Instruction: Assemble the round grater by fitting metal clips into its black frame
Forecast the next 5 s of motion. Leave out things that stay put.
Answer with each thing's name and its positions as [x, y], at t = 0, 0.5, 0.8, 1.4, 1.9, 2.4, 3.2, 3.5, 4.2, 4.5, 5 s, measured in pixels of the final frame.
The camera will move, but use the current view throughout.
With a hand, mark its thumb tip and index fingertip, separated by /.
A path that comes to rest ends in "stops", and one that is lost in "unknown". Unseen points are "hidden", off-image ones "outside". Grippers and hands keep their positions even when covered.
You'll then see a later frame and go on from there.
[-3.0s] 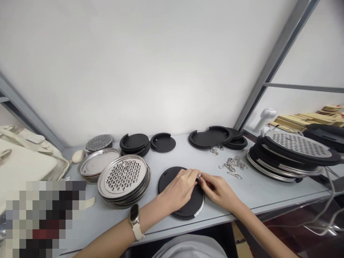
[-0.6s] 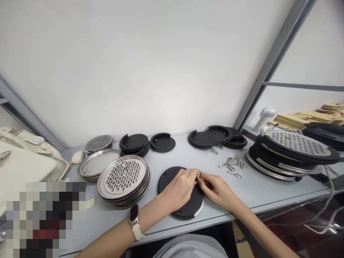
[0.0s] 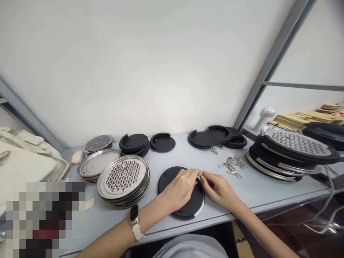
right hand: [201, 179]/[206, 187] [200, 180]/[201, 187] [199, 181]/[199, 186] [201, 181]/[201, 185] [201, 179]/[205, 187] [200, 180]/[200, 186] [201, 180]/[205, 188] stops

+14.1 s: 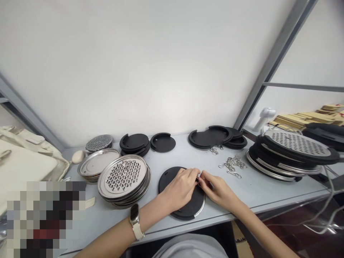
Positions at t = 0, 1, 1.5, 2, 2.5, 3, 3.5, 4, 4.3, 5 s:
left hand: [195, 182]/[202, 180] [196, 182]/[202, 177] [195, 182]/[202, 178] [195, 182]/[202, 178] [195, 182]/[202, 179] [195, 180]/[200, 179] [195, 180]/[197, 181] [193, 177]/[197, 180] [190, 175]/[194, 173] [194, 182]/[199, 178]
right hand: [200, 181]/[206, 187] [199, 180]/[205, 188] [199, 180]/[204, 188] [198, 180]/[204, 188] [199, 180]/[204, 187] [199, 179]/[204, 186] [199, 181]/[201, 182] [197, 182]/[200, 183] [199, 177]/[201, 182] [198, 178]/[202, 184]

